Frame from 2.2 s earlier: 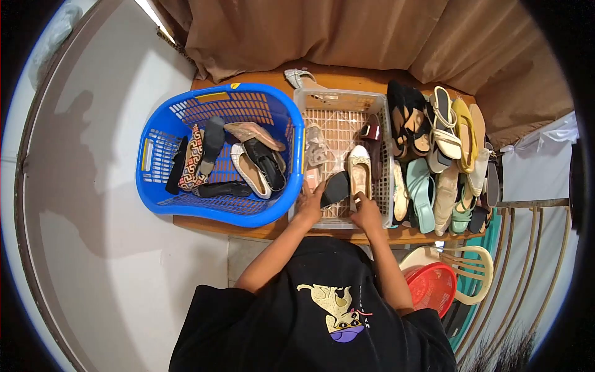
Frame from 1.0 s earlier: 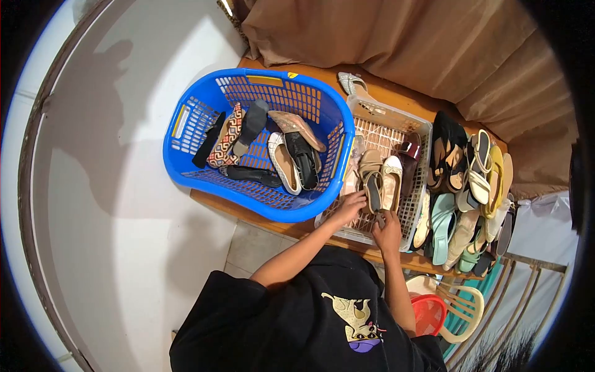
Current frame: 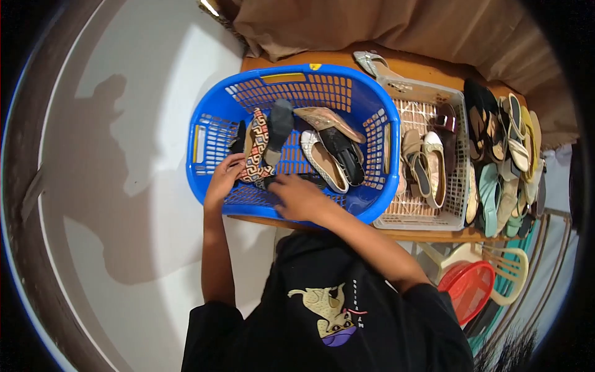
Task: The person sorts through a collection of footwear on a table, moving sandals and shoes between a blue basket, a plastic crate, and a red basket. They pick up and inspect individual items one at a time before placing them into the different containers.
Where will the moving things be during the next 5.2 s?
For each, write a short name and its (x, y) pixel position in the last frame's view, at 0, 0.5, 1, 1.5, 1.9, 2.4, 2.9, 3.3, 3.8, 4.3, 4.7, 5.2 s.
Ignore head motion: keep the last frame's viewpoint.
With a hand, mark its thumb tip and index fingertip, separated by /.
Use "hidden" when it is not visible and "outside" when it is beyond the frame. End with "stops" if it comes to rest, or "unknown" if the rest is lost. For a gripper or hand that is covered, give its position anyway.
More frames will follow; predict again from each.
beige lace mule: (329, 122) (329, 122) (323, 119) (324, 110) (275, 132) (297, 123) (297, 123) (306, 124) (326, 122) (347, 144) (371, 177) (392, 190)
beige mule with tan sole: (248, 141) (248, 141) (251, 133) (249, 135) (249, 134) (249, 127) (252, 137) (253, 139) (244, 147) (250, 132) (335, 129) (376, 150)
black espadrille with tan sole: (343, 155) (343, 155) (344, 160) (337, 148) (287, 167) (314, 156) (306, 164) stops
geometric patterned flat: (257, 147) (259, 144) (265, 142) (265, 142) (257, 169) (262, 144) (257, 149) stops
left hand: (243, 162)/(246, 156) (257, 163)/(252, 150) (265, 164)/(259, 153) (263, 162)/(258, 152) (256, 146)/(262, 139) (255, 147)/(257, 140) (255, 154)/(258, 154) (262, 160)/(249, 149) (243, 147)/(239, 147) (243, 144)/(240, 135) (322, 144)/(318, 127) (368, 153)/(349, 139)
right hand: (282, 207)/(274, 191) (270, 175)/(269, 165) (328, 153)/(331, 112) (342, 142)/(339, 130) (291, 158)/(293, 147) (331, 139)/(341, 124) (330, 144)/(343, 125) (324, 145)/(327, 131) (328, 134)/(332, 123) (360, 152)/(350, 146) (384, 190)/(369, 184) (401, 199)/(386, 187)

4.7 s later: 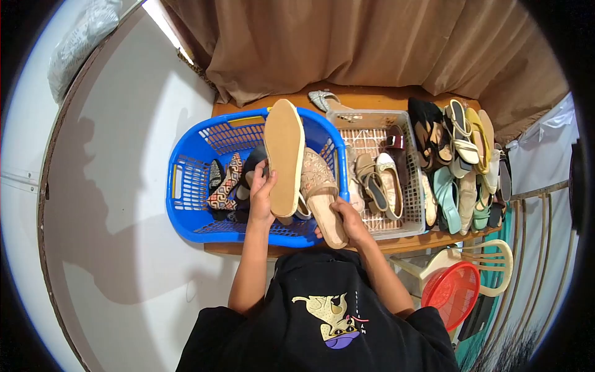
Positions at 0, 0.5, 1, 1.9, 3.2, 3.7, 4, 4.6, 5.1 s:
beige lace mule: (322, 195) (344, 205) (330, 173) (311, 170) (340, 176) (352, 175) (359, 169) (378, 163) (386, 155)
beige mule with tan sole: (284, 157) (317, 170) (292, 182) (251, 168) (278, 184) (297, 164) (292, 164) (327, 175) (358, 195)
left hand: (275, 171)/(272, 159) (314, 175)/(298, 166) (298, 193)/(265, 180) (253, 171)/(240, 162) (264, 176)/(277, 166) (287, 157)/(299, 150) (221, 144)/(247, 134) (281, 175)/(282, 155) (353, 223)/(342, 194)
right hand: (333, 205)/(321, 202) (353, 211)/(339, 204) (333, 187)/(325, 168) (338, 181)/(321, 161) (334, 174)/(328, 168) (347, 168)/(338, 164) (353, 165)/(343, 161) (374, 160)/(360, 152) (386, 163)/(376, 157)

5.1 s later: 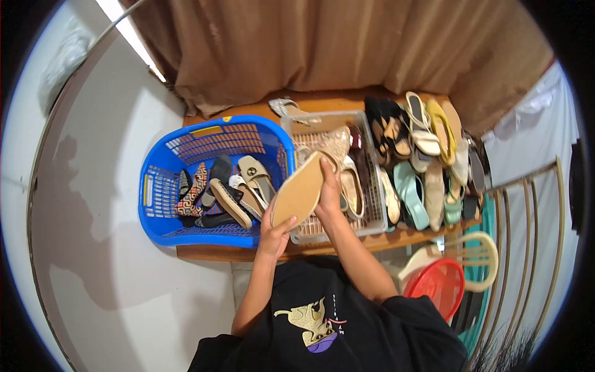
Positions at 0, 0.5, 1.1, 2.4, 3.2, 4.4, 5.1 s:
beige lace mule: (328, 152) (407, 187) (477, 183) (464, 153) stops
beige mule with tan sole: (299, 193) (359, 203) (454, 151) (456, 126) stops
floral embroidered mule: (303, 158) (303, 158) (303, 158) (303, 158) (303, 158) (308, 179) (312, 179)
left hand: (296, 220)/(287, 193) (345, 214)/(347, 190) (462, 132)/(452, 118) (471, 182)/(470, 167) (343, 221)/(343, 213) (323, 211)/(314, 201) (323, 209)/(312, 194)
right hand: (330, 160)/(323, 155) (380, 202)/(385, 187) (482, 197)/(487, 182) (464, 173)/(473, 157) (363, 226)/(364, 216) (350, 221)/(348, 202) (335, 208)/(346, 187)

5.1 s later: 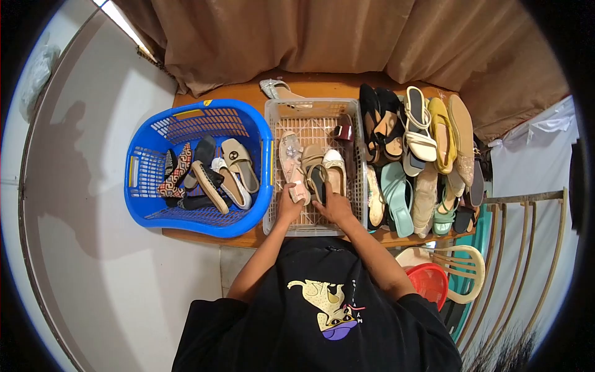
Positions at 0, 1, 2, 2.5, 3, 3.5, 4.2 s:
floral embroidered mule: (294, 168) (312, 193) (222, 155) (221, 156) (214, 161) (236, 166) (333, 220)
black espadrille with tan sole: (210, 186) (210, 186) (208, 186) (216, 178) (189, 156) (172, 147) (292, 156)
left hand: (303, 200)/(294, 184) (293, 231)/(294, 200) (188, 164)/(188, 161) (209, 156)/(202, 168) (171, 143)/(181, 143) (152, 128)/(161, 121) (281, 125)/(261, 116)
right hand: (314, 202)/(329, 181) (334, 188)/(318, 183) (237, 165)/(244, 148) (232, 196)/(219, 163) (224, 190)/(225, 161) (244, 212)/(242, 173) (334, 224)/(340, 192)

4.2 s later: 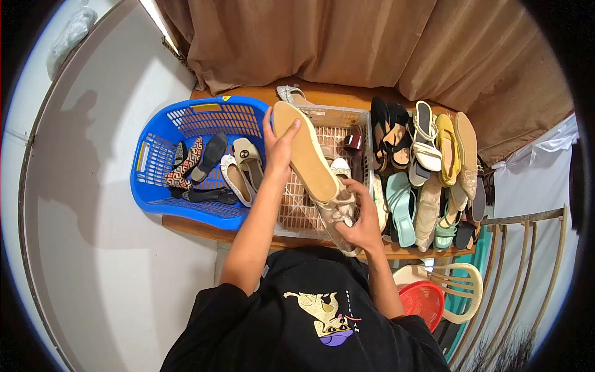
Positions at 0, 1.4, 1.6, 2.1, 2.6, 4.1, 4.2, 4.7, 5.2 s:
floral embroidered mule: (339, 216) (347, 194) (349, 190) (346, 181) (340, 184) (291, 191) (298, 197) (416, 194) (455, 152)
black espadrille with tan sole: (305, 153) (306, 147) (301, 133) (320, 142) (319, 148) (294, 159) (304, 162) (415, 158) (454, 121)
left hand: (297, 122)/(279, 113) (296, 126)/(270, 113) (294, 111)/(258, 94) (310, 127)/(294, 116) (293, 121)/(288, 115) (290, 121)/(299, 135) (301, 125)/(311, 139) (429, 121)/(426, 132) (454, 92)/(441, 95)
right hand: (340, 220)/(348, 190) (366, 197)/(370, 192) (367, 193)/(371, 189) (371, 183)/(372, 178) (353, 191)/(363, 181) (282, 217)/(320, 193) (284, 226)/(328, 201) (410, 233)/(438, 205) (462, 192)/(478, 174)

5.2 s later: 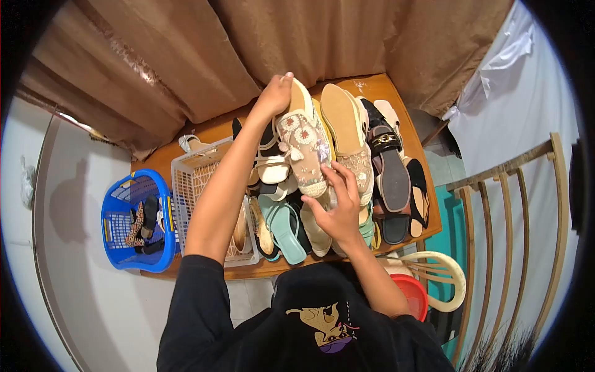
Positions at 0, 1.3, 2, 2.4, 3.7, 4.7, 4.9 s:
beige strap sandal with dark insole: (184, 231) (184, 231) (199, 212) (191, 211) (197, 212) stops
white ballet flat: (240, 226) (240, 226) (235, 216) (223, 213) (217, 211) (224, 222) (212, 218)
white ballet flat: (163, 229) (163, 229) (163, 229) (163, 229) (163, 229) (162, 229) (149, 224)
left hand: (290, 72)/(288, 82) (209, 247)/(206, 242) (220, 247)/(223, 231) (214, 245)/(214, 228) (147, 258)/(151, 250) (160, 231)/(151, 220) (147, 225)/(143, 217)
right hand: (306, 200)/(323, 167) (252, 240)/(247, 225) (236, 252)/(236, 243) (225, 247)/(223, 240) (215, 240)/(220, 233) (221, 240)/(231, 224) (205, 242)/(214, 225)

